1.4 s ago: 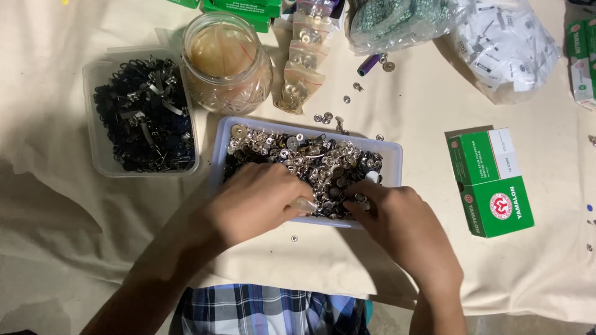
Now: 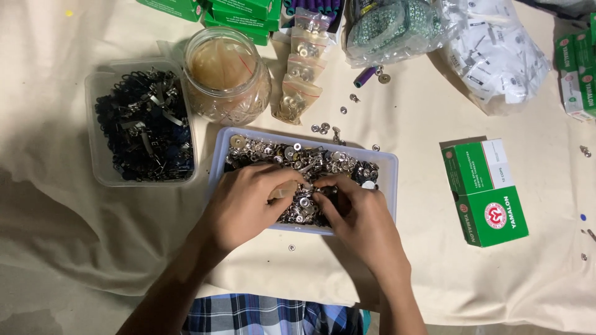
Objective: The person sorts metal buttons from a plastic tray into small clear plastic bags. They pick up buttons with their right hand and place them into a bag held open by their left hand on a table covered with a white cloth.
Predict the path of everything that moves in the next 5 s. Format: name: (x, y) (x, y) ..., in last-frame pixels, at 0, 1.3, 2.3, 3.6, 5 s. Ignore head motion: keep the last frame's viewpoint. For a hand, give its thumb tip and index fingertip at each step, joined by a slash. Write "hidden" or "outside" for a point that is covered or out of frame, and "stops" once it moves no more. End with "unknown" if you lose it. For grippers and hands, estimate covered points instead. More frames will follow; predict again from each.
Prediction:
left hand: (285, 190)/(300, 185) (298, 179)/(292, 175) (299, 191)/(298, 167) (300, 197)/(296, 202) (307, 196)/(312, 189)
right hand: (319, 201)/(315, 187) (335, 186)/(336, 172) (326, 195)/(327, 181) (317, 207)/(314, 201) (317, 197)/(314, 194)

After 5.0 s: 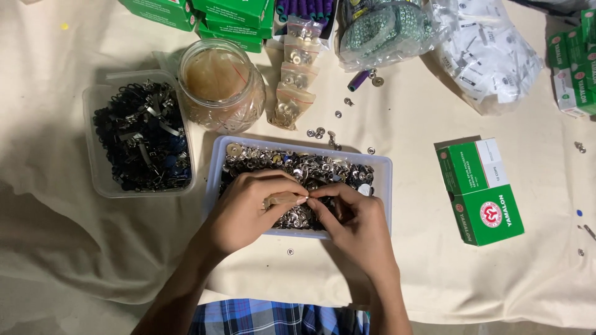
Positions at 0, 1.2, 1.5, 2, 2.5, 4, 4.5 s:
small clear plastic zip bag: (280, 199) (283, 198) (285, 198) (277, 195) (346, 187) (304, 194) (300, 194)
left hand: (302, 203)/(307, 196) (306, 219)/(311, 168) (306, 214)/(311, 181) (280, 199)/(303, 181) (379, 202)/(384, 172) (322, 209)/(323, 174) (314, 210)/(315, 175)
right hand: (312, 203)/(310, 200) (319, 203)/(313, 194) (355, 198)/(337, 178) (285, 214)/(284, 210) (363, 178)/(354, 160) (346, 199)/(348, 194) (344, 198)/(334, 179)

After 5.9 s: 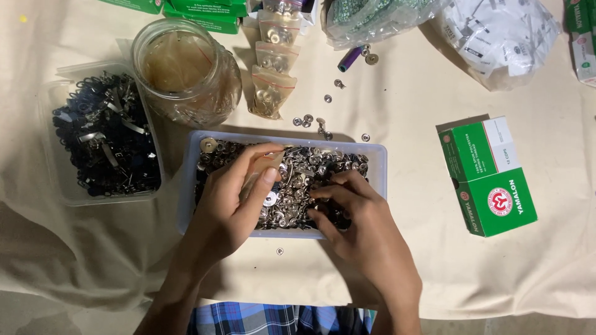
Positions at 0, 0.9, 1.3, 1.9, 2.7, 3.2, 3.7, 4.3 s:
small clear plastic zip bag: (260, 173) (250, 171) (249, 162) (256, 167) (294, 184) (309, 173) (286, 174) (239, 155)
green and white Yamalon box: (488, 176) (488, 176) (488, 176) (488, 176) (488, 176) (488, 176) (385, 153) (431, 183)
left hand: (270, 174)/(280, 153) (271, 171)/(264, 141) (257, 162)/(270, 146) (260, 169)/(275, 149) (308, 203)/(308, 154) (331, 190)/(323, 147) (308, 192)/(297, 148) (231, 150)/(256, 138)
right hand: (309, 214)/(309, 196) (336, 185)/(326, 157) (335, 188)/(320, 167) (323, 187)/(312, 174) (333, 191)/(343, 186) (391, 139)/(437, 121) (356, 154)/(401, 137) (341, 195)/(342, 180)

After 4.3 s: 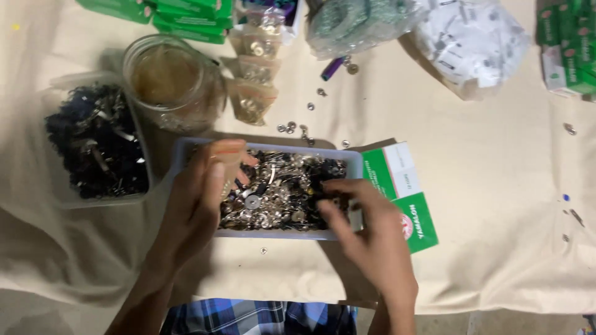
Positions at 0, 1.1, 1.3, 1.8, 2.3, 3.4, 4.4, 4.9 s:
small clear plastic zip bag: (226, 166) (281, 169) (286, 156) (279, 173) (281, 171) (284, 163) (284, 170) (283, 180)
left hand: (218, 162)/(243, 149) (293, 178)/(310, 162) (280, 156)/(301, 153) (287, 189)/(304, 160) (285, 179)/(306, 158) (283, 176)/(306, 147) (287, 183)/(307, 155) (291, 201)/(310, 163)
right hand: (323, 204)/(325, 189) (335, 189)/(317, 192) (356, 173)/(341, 179) (340, 191)/(335, 186) (335, 200)/(332, 196) (334, 190)/(327, 185) (326, 190)/(314, 177) (319, 200)/(308, 197)

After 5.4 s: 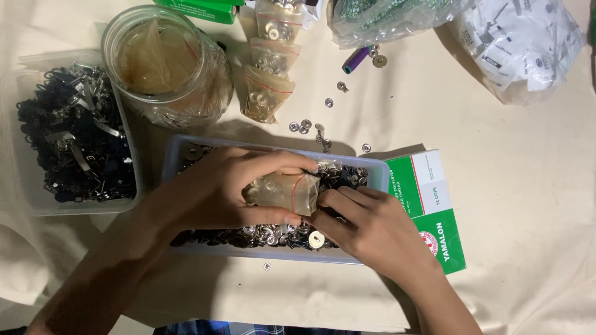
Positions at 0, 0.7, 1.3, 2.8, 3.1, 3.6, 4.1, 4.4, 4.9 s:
small clear plastic zip bag: (282, 193) (285, 176) (277, 192) (284, 165) (282, 165) (276, 165) (277, 164) (275, 164) (271, 167)
left hand: (293, 224)/(315, 170) (281, 187)/(311, 161) (289, 226)/(314, 158) (278, 172)/(313, 150) (280, 173)/(310, 148) (276, 172)/(309, 145) (277, 173)/(306, 147) (279, 175)/(307, 149) (282, 178)/(305, 149)
right hand: (318, 208)/(323, 218) (294, 244)/(290, 218) (330, 197)/(334, 193) (308, 214)/(309, 200) (318, 203)/(313, 183) (318, 201)/(312, 186) (318, 200)/(315, 195) (324, 198)/(318, 190) (317, 201)/(312, 194)

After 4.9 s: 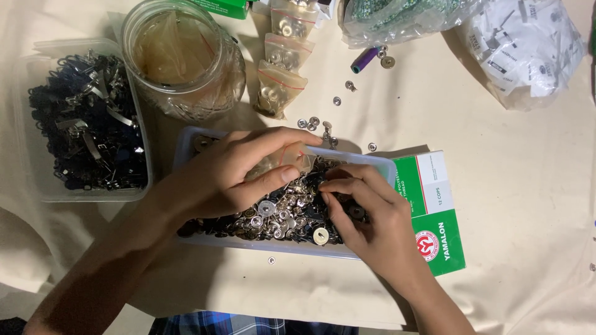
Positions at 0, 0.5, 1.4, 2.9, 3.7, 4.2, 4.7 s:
small clear plastic zip bag: (284, 161) (284, 162) (275, 160) (224, 138) (202, 133) (186, 121) (189, 119)
left hand: (296, 171)/(317, 144) (296, 172)/(321, 145) (288, 158)/(304, 151) (209, 125)/(249, 102) (187, 132)/(236, 72) (147, 95)/(208, 68) (148, 97)/(219, 74)
right hand: (327, 196)/(323, 189) (303, 229)/(302, 204) (274, 232)/(264, 216) (245, 225)/(239, 191) (282, 220)/(283, 202) (210, 191)/(216, 178) (248, 200)/(231, 187)

